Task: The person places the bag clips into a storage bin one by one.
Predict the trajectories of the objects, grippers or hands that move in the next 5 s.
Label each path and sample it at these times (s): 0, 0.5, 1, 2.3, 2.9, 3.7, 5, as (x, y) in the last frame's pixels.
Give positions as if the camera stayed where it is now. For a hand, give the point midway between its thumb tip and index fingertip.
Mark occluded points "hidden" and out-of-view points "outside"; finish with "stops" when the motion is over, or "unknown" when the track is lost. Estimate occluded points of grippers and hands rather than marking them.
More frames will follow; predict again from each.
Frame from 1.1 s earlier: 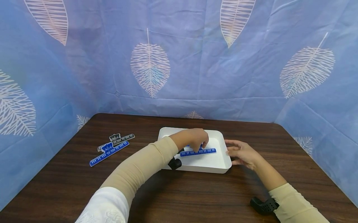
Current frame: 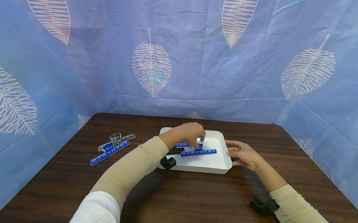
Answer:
left hand: (205, 146) (201, 147) (199, 150) (172, 146) (158, 146) (141, 142) (120, 145)

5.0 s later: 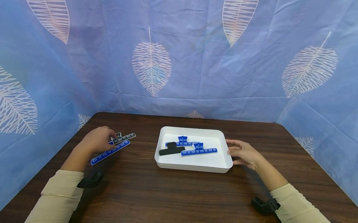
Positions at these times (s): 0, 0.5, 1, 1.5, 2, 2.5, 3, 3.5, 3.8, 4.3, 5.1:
blue piano-key bag clip: (111, 152) (111, 152) (111, 152) (111, 153) (112, 152) (116, 150) (119, 149) (123, 148) (125, 148) (128, 146) (136, 144)
left hand: (120, 144) (118, 149) (119, 151) (119, 152) (121, 152) (124, 150) (128, 149) (131, 148) (133, 147) (136, 145) (143, 145)

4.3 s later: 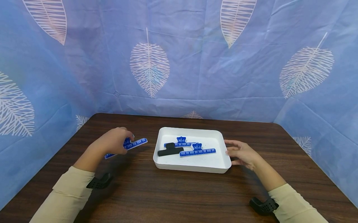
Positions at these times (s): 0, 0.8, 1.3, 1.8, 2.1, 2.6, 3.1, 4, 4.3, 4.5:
blue piano-key bag clip: (126, 147) (134, 145) (138, 144) (144, 143) (147, 142) (153, 140) (158, 140) (172, 138) (177, 138) (180, 137)
left hand: (134, 146) (141, 146) (146, 145) (151, 144) (155, 142) (160, 141) (165, 140) (178, 140) (183, 139) (186, 139)

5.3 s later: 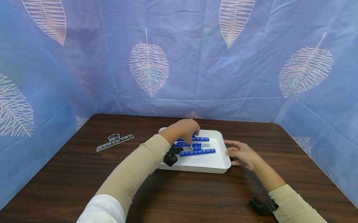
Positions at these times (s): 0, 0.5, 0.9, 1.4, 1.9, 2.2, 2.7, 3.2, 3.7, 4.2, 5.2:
blue piano-key bag clip: (193, 139) (199, 139) (203, 140) (203, 142) stops
left hand: (199, 140) (205, 140) (209, 141) (209, 141) (207, 139) (207, 138) (206, 140) (202, 143) (200, 146) (196, 144) (178, 144)

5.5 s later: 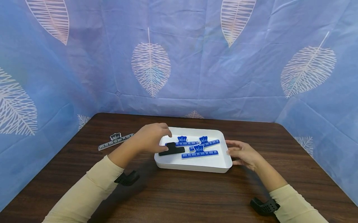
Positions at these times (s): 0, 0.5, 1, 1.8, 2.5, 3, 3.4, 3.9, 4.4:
left hand: (174, 144) (163, 143) (150, 142) (131, 140) (125, 139) stops

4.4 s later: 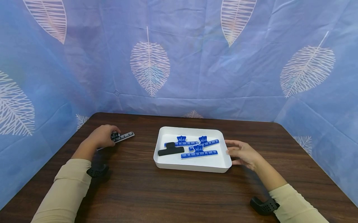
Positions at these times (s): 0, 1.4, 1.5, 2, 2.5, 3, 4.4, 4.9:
black piano-key bag clip: (116, 139) (126, 136) (126, 136) (131, 135) (136, 135) (145, 134) (167, 137) (175, 136)
left hand: (122, 139) (131, 136) (131, 136) (135, 135) (141, 134) (151, 133) (172, 136) (180, 136)

